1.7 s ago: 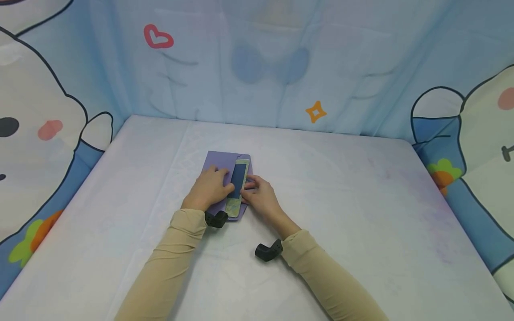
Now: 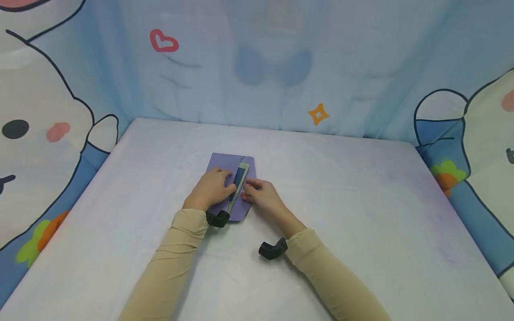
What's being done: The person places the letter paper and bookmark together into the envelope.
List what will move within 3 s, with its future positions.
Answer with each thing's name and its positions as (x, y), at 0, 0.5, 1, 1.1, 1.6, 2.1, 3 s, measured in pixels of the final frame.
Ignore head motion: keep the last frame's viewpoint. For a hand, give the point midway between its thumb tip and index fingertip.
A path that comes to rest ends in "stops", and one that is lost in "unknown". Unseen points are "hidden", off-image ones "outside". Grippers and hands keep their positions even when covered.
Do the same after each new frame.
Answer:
green letter paper with dark blue bookmark: (238, 187) (238, 188) (237, 187) (237, 186) (235, 189) (233, 199) hidden
right hand: (261, 182) (266, 162) (264, 156) (264, 154) (261, 153) (262, 164) (260, 180)

